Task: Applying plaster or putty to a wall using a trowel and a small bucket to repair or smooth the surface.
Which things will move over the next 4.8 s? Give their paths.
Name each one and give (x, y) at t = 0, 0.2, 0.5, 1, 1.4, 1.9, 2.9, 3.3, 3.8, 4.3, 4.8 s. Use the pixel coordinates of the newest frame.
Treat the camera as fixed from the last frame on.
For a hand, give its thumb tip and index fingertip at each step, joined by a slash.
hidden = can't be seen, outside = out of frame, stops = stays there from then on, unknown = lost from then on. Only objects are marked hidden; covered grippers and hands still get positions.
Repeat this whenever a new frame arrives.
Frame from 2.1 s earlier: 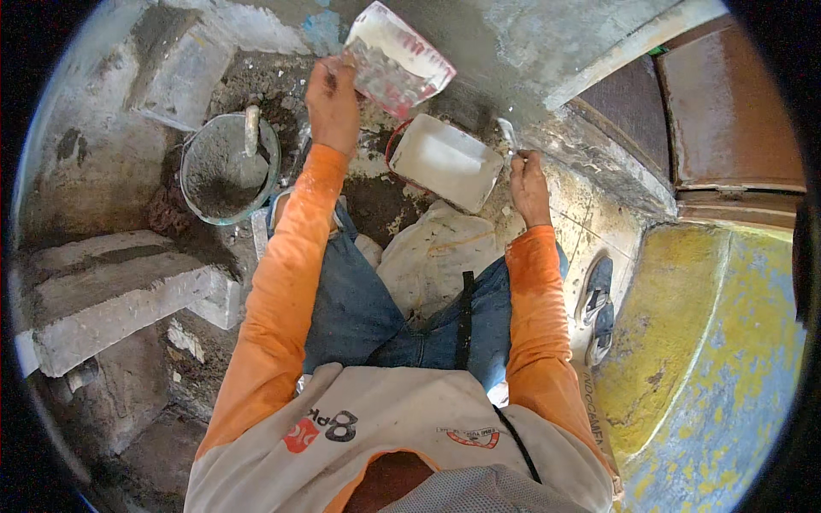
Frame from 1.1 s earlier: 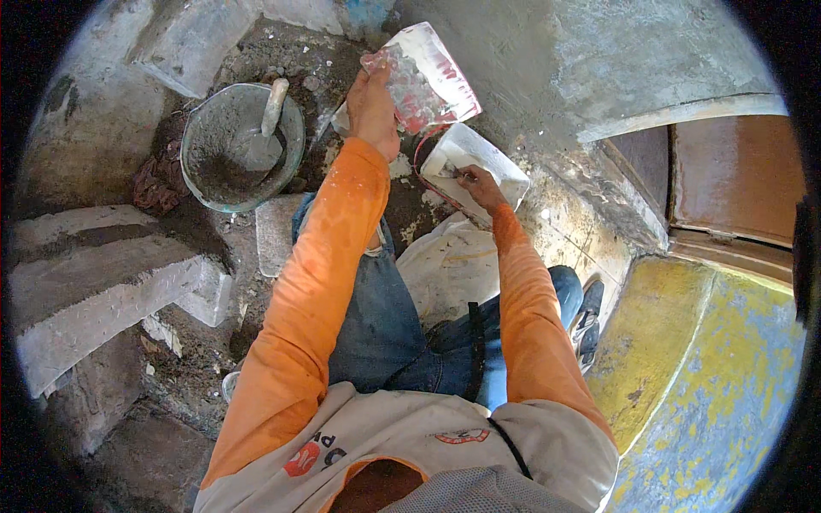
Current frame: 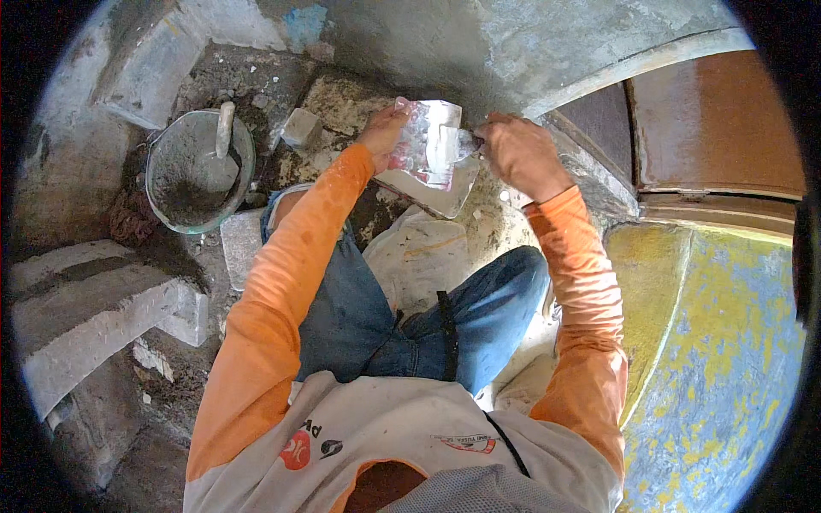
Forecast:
wide red plastic scraper coated in putty: (427, 141) (425, 139) (422, 107) (435, 67) (459, 40) outside (485, 24) (368, 91) (360, 79) (341, 76) (351, 81)
small metal putty knife: (467, 142) (477, 130) (472, 173) hidden hidden hidden hidden hidden (429, 196) (431, 177) (412, 166)
left hand: (410, 107)/(417, 110) (407, 110)/(416, 110) (391, 92)/(399, 88) (422, 67)/(411, 61) (450, 17)/(437, 20) outside (452, 7)/(456, 9) (333, 90)/(336, 81) (326, 87)/(327, 77) (306, 90)/(308, 82) (311, 89)/(316, 78)
right hand: (486, 150)/(483, 139) (501, 143)/(499, 130) (486, 187)/(486, 177) (439, 198)/(442, 177) (434, 192)/(440, 174) (437, 171)/(440, 161) (449, 170)/(450, 162) (453, 185)/(453, 180) (433, 197)/(440, 195) (441, 184)/(444, 177) (422, 175)/(421, 167)

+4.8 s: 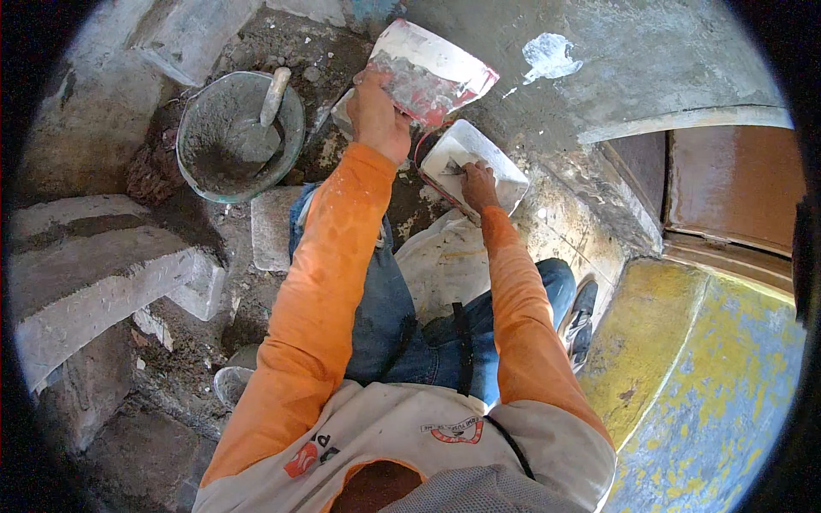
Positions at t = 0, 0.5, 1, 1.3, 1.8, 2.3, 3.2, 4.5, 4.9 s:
wide red plastic scraper coated in putty: (427, 72) (433, 78) (466, 149) (475, 160) (477, 127) (491, 102) (538, 22) (552, 41) outside
small metal putty knife: (457, 168) (472, 168) (510, 162) (519, 156) (555, 135) (515, 200) (519, 189) stops
left hand: (385, 70)/(389, 61) (395, 69)/(401, 63) (446, 117)/(448, 119) (454, 130)/(461, 131) (449, 112)/(455, 108) (470, 95)/(469, 91) outside (532, 19)/(531, 17) (591, 22)/outside
right hand: (466, 179)/(465, 171) (473, 178)/(473, 168) (535, 175)/(531, 161) (533, 162)/(531, 153) (569, 166)/(574, 149) (533, 214)/(531, 201) (529, 208)/(531, 198) stops

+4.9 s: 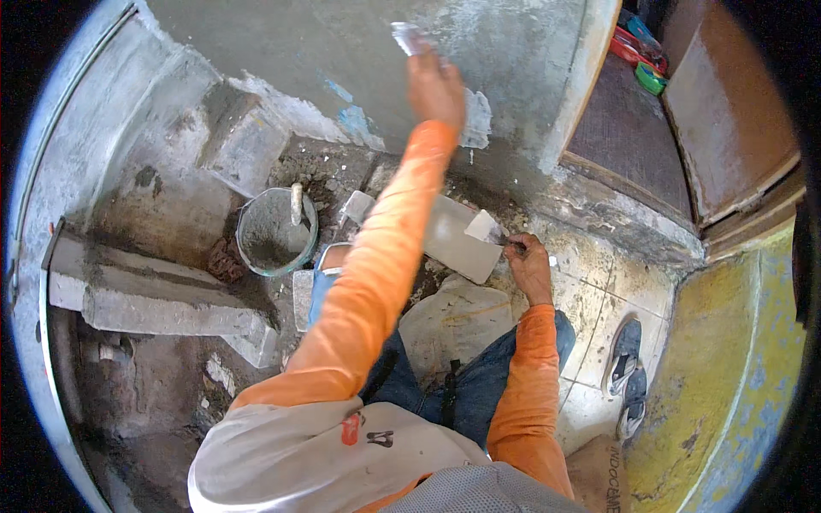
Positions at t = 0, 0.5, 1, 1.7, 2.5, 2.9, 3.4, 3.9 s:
wide red plastic scraper coated in putty: (410, 41) (497, 100) (409, 161) (450, 135) (480, 113) (494, 102) (505, 42) (505, 83)
small metal putty knife: (495, 233) (497, 248) (479, 254) (436, 221) hidden hidden (383, 196) (399, 171)
left hand: (444, 66)/(426, 48) (502, 130)/(490, 101) (396, 181)/(395, 171) (428, 195)/(439, 195) (367, 182)/(379, 172) (374, 182)/(386, 173) (366, 179)/(379, 172) (408, 187)/(407, 174)
right hand: (506, 250)/(512, 241) (501, 257)/(505, 248) (486, 253)/(486, 250) (458, 146)/(464, 144) (490, 134)/(458, 108) (502, 133)/(478, 109) (518, 81)/(493, 46) (520, 112)/(495, 76)

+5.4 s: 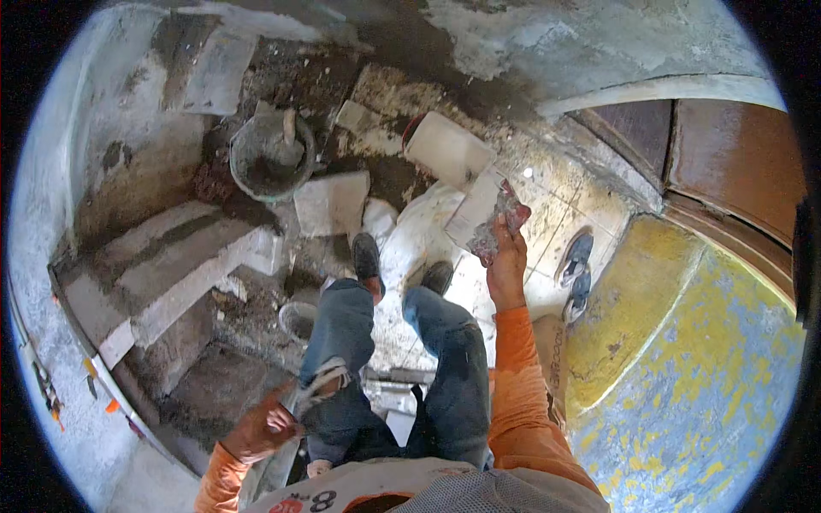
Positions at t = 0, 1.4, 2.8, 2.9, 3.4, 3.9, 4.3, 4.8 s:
wide red plastic scraper coated in putty: (488, 215) (514, 88) (454, 105) (423, 95) (399, 86) (394, 90) (379, 90) (390, 88)
small metal putty knife: (312, 391) hidden (451, 156) (474, 152) (473, 163) (452, 145) (447, 145) (457, 150)
left hand: (298, 427)/(294, 385) (433, 187)/(443, 158) (423, 126)/(430, 122) (396, 108)/(402, 103) (371, 102)/(376, 95) (366, 103)/(371, 97) (354, 103)/(360, 97) (367, 95)/(370, 90)
right hand: (502, 218)/(493, 213) (522, 95)/(524, 90) (471, 143)/(475, 129) (476, 150)/(484, 136) (479, 167)/(482, 166) (461, 152)/(463, 147) (453, 152)/(454, 144) (471, 163)/(468, 151)

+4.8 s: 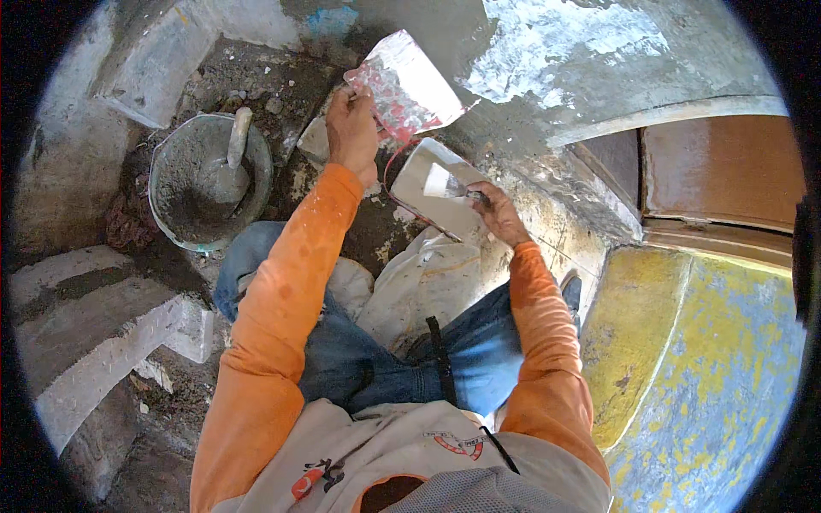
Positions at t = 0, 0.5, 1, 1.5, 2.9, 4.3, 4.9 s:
wide red plastic scraper coated in putty: (403, 87) (457, 164) (469, 171) (469, 156) (553, 90) (643, 54) hidden
small metal putty knife: (455, 189) (509, 170) (514, 158) (531, 171) (583, 202) (579, 198) (579, 197)
left hand: (370, 91)/(371, 90) (432, 148)/(432, 149) (444, 153)/(443, 152) (439, 132)/(440, 136) (548, 70)/(540, 64) (636, 18)/(630, 19) unknown
right hand: (473, 205)/(470, 189) (529, 178)/(526, 164) (529, 175)/(531, 170) (546, 197)/(551, 182) (568, 213)/(576, 214) (563, 210)/(572, 211) (559, 214)/(571, 209)

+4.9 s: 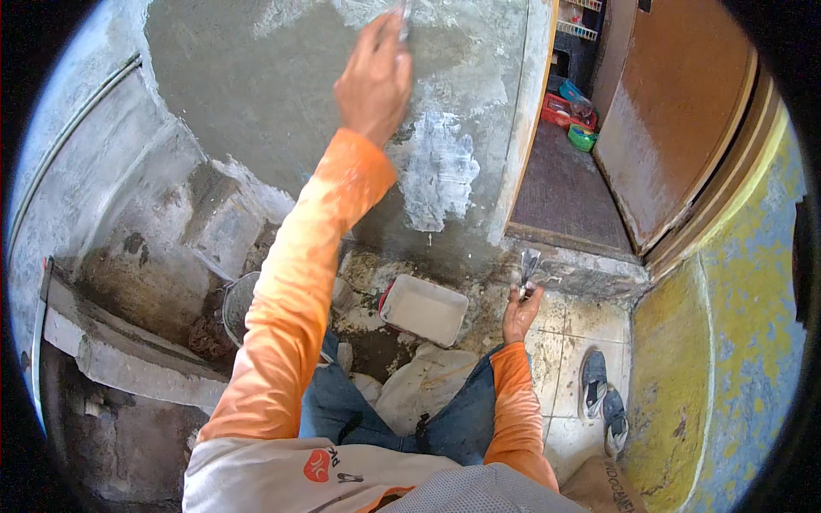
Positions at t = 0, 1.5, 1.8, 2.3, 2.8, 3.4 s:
wide red plastic scraper coated in putty: (405, 18) (342, 249) (345, 251) (357, 252) (389, 294) (413, 297)
small metal putty knife: (527, 272) (440, 307) (430, 304) (426, 317) (429, 298) (422, 278)
left hand: (403, 57)/(396, 32) (328, 247)/(327, 239) (320, 251)/(326, 249) (337, 255)/(339, 247) (374, 287)/(377, 278) (395, 287)/(397, 280)
right hand: (516, 294)/(525, 286) (458, 309)/(458, 303) (436, 309)/(438, 305) (436, 322)/(431, 314) (448, 304)/(442, 294) (440, 278)/(437, 270)

